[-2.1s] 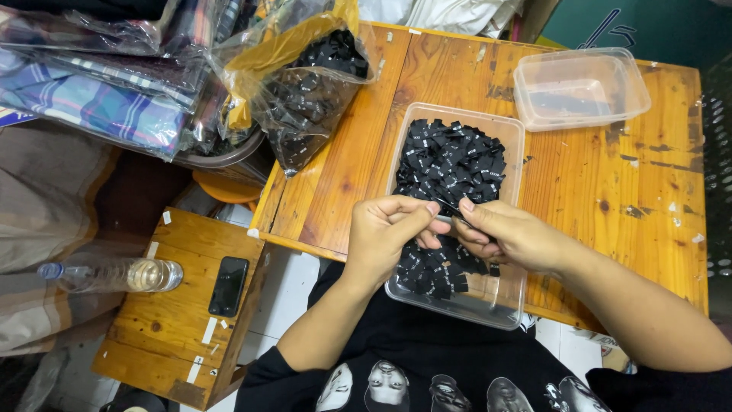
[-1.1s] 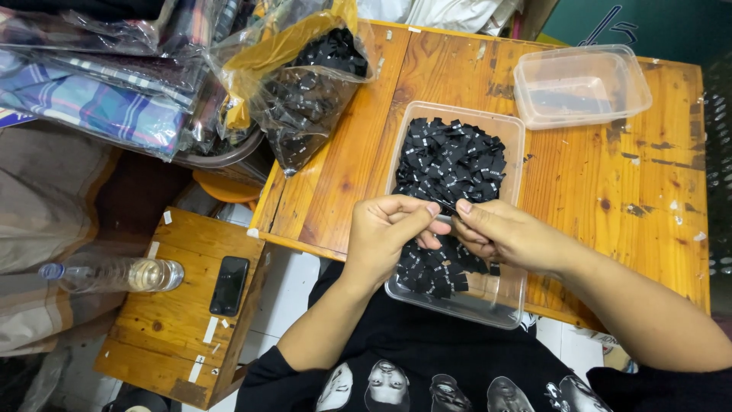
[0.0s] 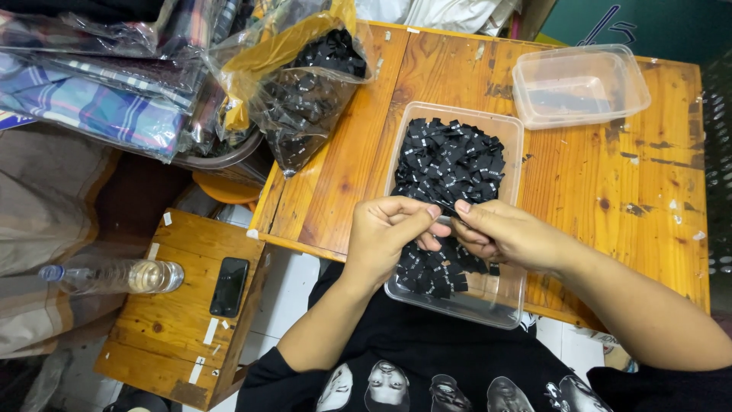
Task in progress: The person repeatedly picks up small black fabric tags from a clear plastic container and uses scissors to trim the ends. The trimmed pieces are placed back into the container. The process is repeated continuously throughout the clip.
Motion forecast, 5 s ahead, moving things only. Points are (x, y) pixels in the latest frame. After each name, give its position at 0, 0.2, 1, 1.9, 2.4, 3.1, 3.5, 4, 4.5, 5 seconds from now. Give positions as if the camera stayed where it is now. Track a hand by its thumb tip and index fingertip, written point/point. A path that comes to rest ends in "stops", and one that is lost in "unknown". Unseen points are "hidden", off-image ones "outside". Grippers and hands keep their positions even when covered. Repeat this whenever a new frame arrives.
small black thread snips: (460, 219) (460, 219) (462, 215) (461, 218) (462, 218) (495, 203) (504, 185) (501, 181) (502, 183) (488, 204)
small black fabric tag: (444, 213) (444, 213) (442, 209) (441, 209) (441, 210) (451, 219) (461, 213) (458, 208) (445, 222) (449, 213)
left hand: (437, 208)/(440, 208) (437, 209)/(440, 210) (435, 205)/(441, 205) (432, 202)/(440, 204) (433, 203)/(441, 205) (446, 216)/(455, 218) (458, 230)/(460, 224) (464, 228)/(458, 206) (454, 229)/(451, 221) (449, 216)/(446, 211)
right hand: (458, 199)/(486, 242) (458, 201)/(486, 242) (458, 197)/(484, 238) (458, 197)/(485, 241) (459, 198)/(485, 241) (458, 218)/(454, 206) (471, 204)/(468, 200) (466, 201)/(457, 199) (479, 194)/(465, 194) (458, 215)/(453, 215)

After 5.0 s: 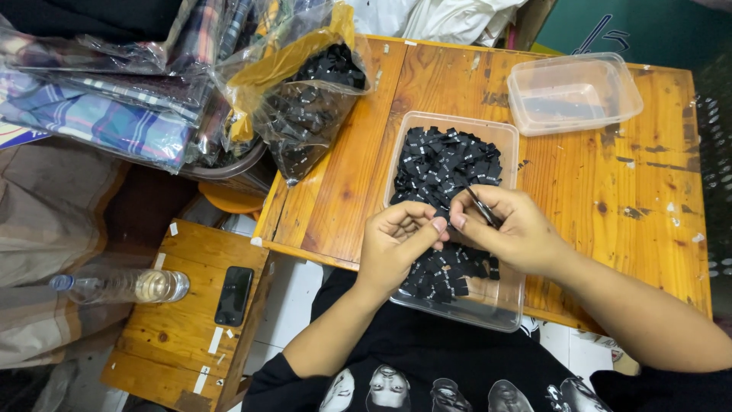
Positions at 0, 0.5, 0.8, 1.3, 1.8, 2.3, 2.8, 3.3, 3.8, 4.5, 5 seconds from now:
small black thread snips: (483, 208) (479, 215) (489, 206) (489, 191) (485, 190) (482, 193) (478, 220) (461, 222) stops
left hand: (445, 221)/(442, 216) (440, 216)/(441, 212) (451, 229)/(451, 224) (436, 213)/(456, 216) (455, 227)/(450, 217) (450, 222)/(452, 211) (436, 214)/(437, 206) stops
right hand: (454, 220)/(449, 220) (451, 229)/(448, 228) (458, 223)/(453, 221) (458, 212)/(453, 211) (457, 213)/(453, 212) (457, 210)/(452, 212) (473, 193)/(453, 232) (460, 204)/(471, 250) stops

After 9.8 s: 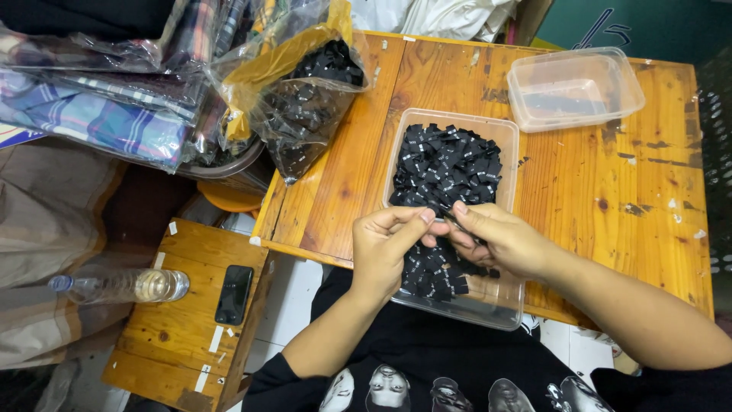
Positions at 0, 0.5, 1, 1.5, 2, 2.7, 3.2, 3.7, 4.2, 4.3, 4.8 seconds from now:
small black thread snips: (459, 222) (487, 201) (494, 188) (491, 185) (493, 181) (485, 200) (481, 212) (489, 205) (485, 199) stops
small black fabric tag: (439, 215) (446, 217) (452, 214) (454, 211) (451, 204) (444, 219) (444, 219) (444, 215) (451, 224) (451, 223) (448, 217)
left hand: (432, 210)/(435, 206) (439, 213)/(447, 213) (425, 209)/(451, 219) (441, 218)/(446, 218) (455, 231)/(452, 207) (452, 226)/(443, 216) (446, 223)/(438, 211) (442, 223)/(436, 218) (451, 232)/(447, 228) (451, 232)/(447, 227) (452, 223)/(451, 217)
right hand: (457, 199)/(469, 247) (450, 218)/(450, 214) (462, 204)/(460, 205) (464, 202)/(461, 202) (464, 201)/(459, 201) (451, 219)/(448, 213) (452, 223)/(448, 219) (456, 214)/(452, 209) (455, 219)/(451, 215) (455, 217)/(451, 214) (456, 212)/(452, 204)

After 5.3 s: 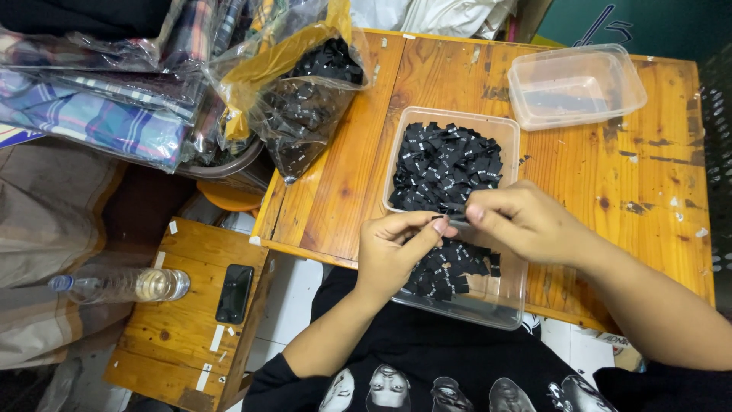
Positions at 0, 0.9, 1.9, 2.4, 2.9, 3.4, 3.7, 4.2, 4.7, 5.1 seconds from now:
small black thread snips: (467, 216) (464, 220) (461, 222) (461, 222) (460, 221) (461, 222) (468, 216) (490, 207) (497, 200) (481, 208)
small black fabric tag: (440, 219) (444, 223) (443, 225) (444, 224) (442, 223) (443, 224) (451, 221) (453, 226) (462, 229) hidden
left hand: (448, 223)/(449, 216) (452, 228)/(453, 223) (448, 229)/(452, 221) (450, 229)/(451, 223) (449, 228)/(450, 223) (451, 229)/(451, 224) (451, 227)/(456, 217) (450, 225)/(462, 224) (456, 248)/(460, 239) (393, 173)/(398, 174)
right hand: (471, 208)/(461, 228) (466, 216)/(491, 238) (467, 216)/(472, 233) (468, 217)/(463, 231) (471, 219)/(445, 216) (470, 221)/(442, 213) (475, 202)/(450, 216) (457, 224)/(452, 221) (464, 212)/(460, 216) (458, 222)/(454, 223)

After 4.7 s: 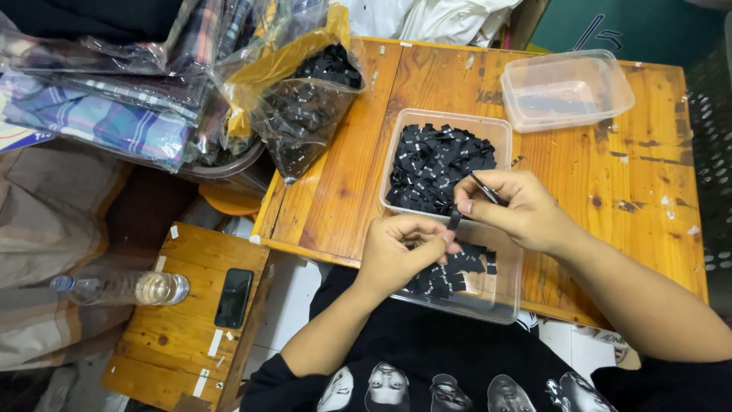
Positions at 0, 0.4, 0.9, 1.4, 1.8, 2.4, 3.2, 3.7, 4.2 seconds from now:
small black thread snips: (487, 191) (473, 201) (481, 164) (479, 166) (471, 167) (479, 159) (482, 206) (469, 214) (448, 233)
small black fabric tag: hidden hidden hidden hidden (442, 164) (449, 154) (443, 229) (441, 239) (421, 223)
left hand: (449, 239)/(453, 231) (388, 168)/(393, 169) (422, 170)/(418, 163) (423, 168)/(421, 162) (434, 168)/(434, 169) (438, 169)/(447, 144) (443, 236)/(442, 224) (438, 241)/(438, 233) (414, 227)/(416, 224)
right hand: (456, 203)/(453, 207) (451, 215)/(448, 216) (458, 176)/(460, 175) (457, 167)/(453, 168) (449, 174)/(447, 165) (458, 165)/(452, 164) (452, 222)/(449, 225) (440, 228)/(440, 237) (453, 213)/(447, 255)

